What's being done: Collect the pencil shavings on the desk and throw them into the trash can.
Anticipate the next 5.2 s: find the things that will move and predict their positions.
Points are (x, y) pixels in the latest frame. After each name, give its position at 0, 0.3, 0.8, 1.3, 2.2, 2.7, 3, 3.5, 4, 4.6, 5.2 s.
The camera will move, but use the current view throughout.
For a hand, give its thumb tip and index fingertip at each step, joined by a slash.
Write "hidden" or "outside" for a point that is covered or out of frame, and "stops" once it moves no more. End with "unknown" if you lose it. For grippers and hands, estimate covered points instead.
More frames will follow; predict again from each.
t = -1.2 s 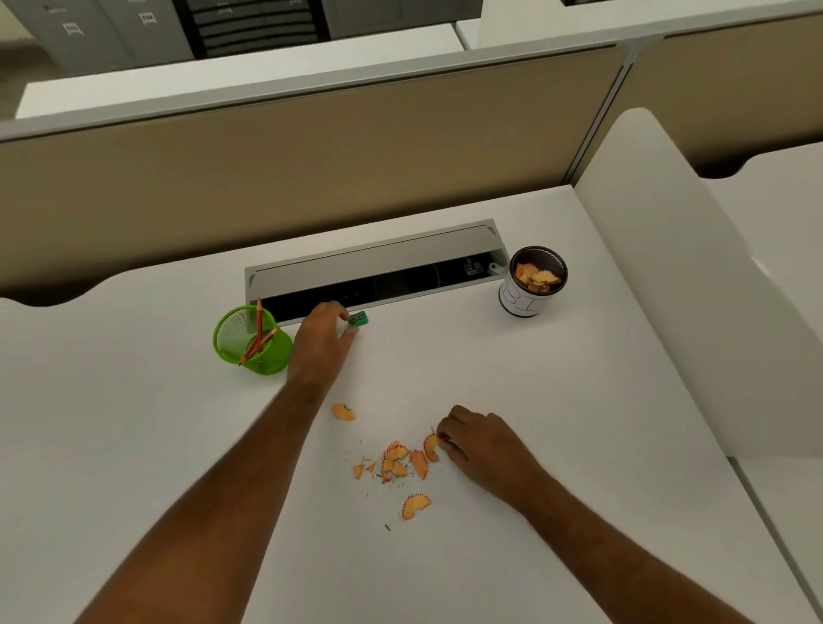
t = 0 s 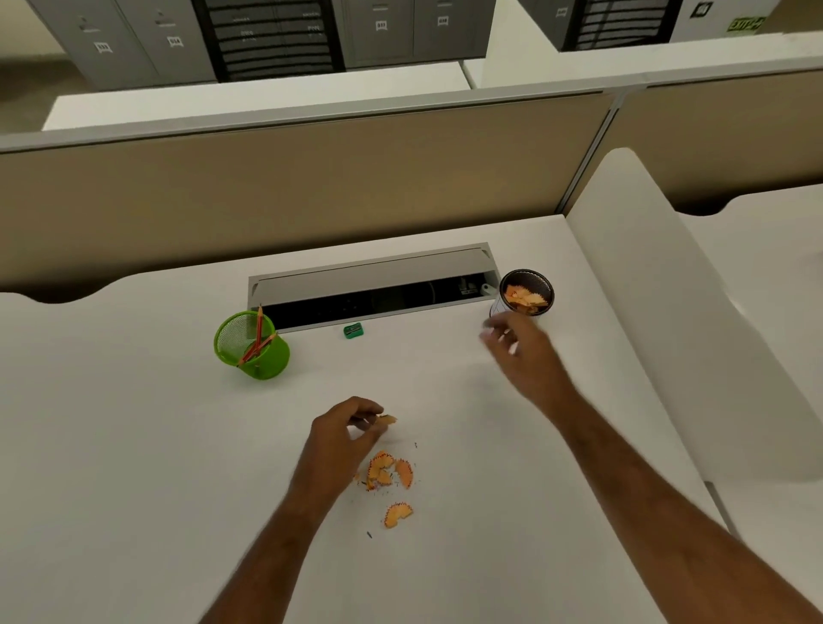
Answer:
orange pencil shaving: (386, 419) (404, 419) hidden hidden hidden hidden hidden hidden hidden hidden hidden
red-edged pencil shaving: (404, 472) (404, 472) (404, 472) (404, 472) (467, 382) hidden hidden hidden hidden hidden hidden
clump of pencil shavings: (379, 470) (379, 470) (381, 467) (374, 456) (370, 415) (480, 307) (525, 286) hidden hidden hidden hidden
large curved pencil shaving: (397, 513) (397, 513) (397, 513) (397, 513) (397, 513) (397, 513) (397, 513) (397, 513) (397, 519) (426, 452) hidden
left hand: (384, 424)/(382, 412) (406, 428)/(402, 414) (384, 473)/(370, 446) (369, 459)/(367, 456) (372, 417)/(361, 410) (480, 306)/(470, 301) (529, 284)/(516, 275) (389, 359)/(391, 355) (362, 479)/(351, 463) (353, 472)/(349, 461) (383, 447)/(378, 435)
right hand: (486, 336)/(486, 328) (409, 420)/(406, 414) (529, 292)/(527, 289) (438, 418)/(432, 411) (470, 376)/(473, 374) (550, 289)/(548, 282) (538, 360)/(534, 357) (432, 461)/(431, 457) (394, 517)/(395, 501) (434, 458)/(440, 455) (529, 284)/(526, 274)

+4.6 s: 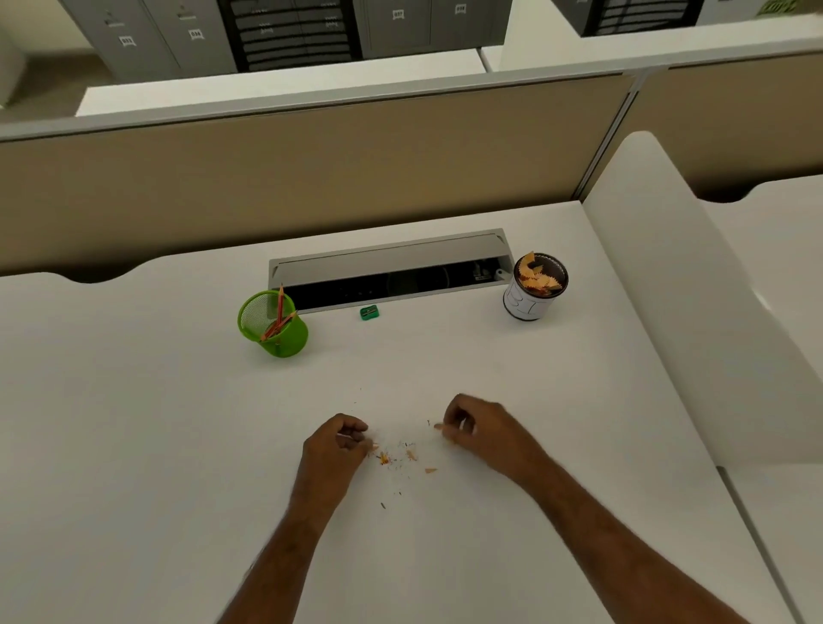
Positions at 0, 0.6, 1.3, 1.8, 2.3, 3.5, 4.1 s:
small pencil shaving fragment: (430, 470) (430, 470) (430, 470) (430, 470) (430, 470) (385, 413) hidden
left hand: (369, 443)/(365, 432) (398, 419)/(393, 407) (408, 394)/(388, 379) (380, 438)/(368, 422) (377, 449)/(379, 448) (376, 416)/(376, 416) (506, 287)/(506, 288)
right hand: (448, 432)/(453, 429) (544, 265)/(541, 256) (413, 399)/(417, 388) (489, 324)/(494, 316) (517, 284)/(513, 276) (490, 343)/(488, 343) (540, 345)/(536, 332)

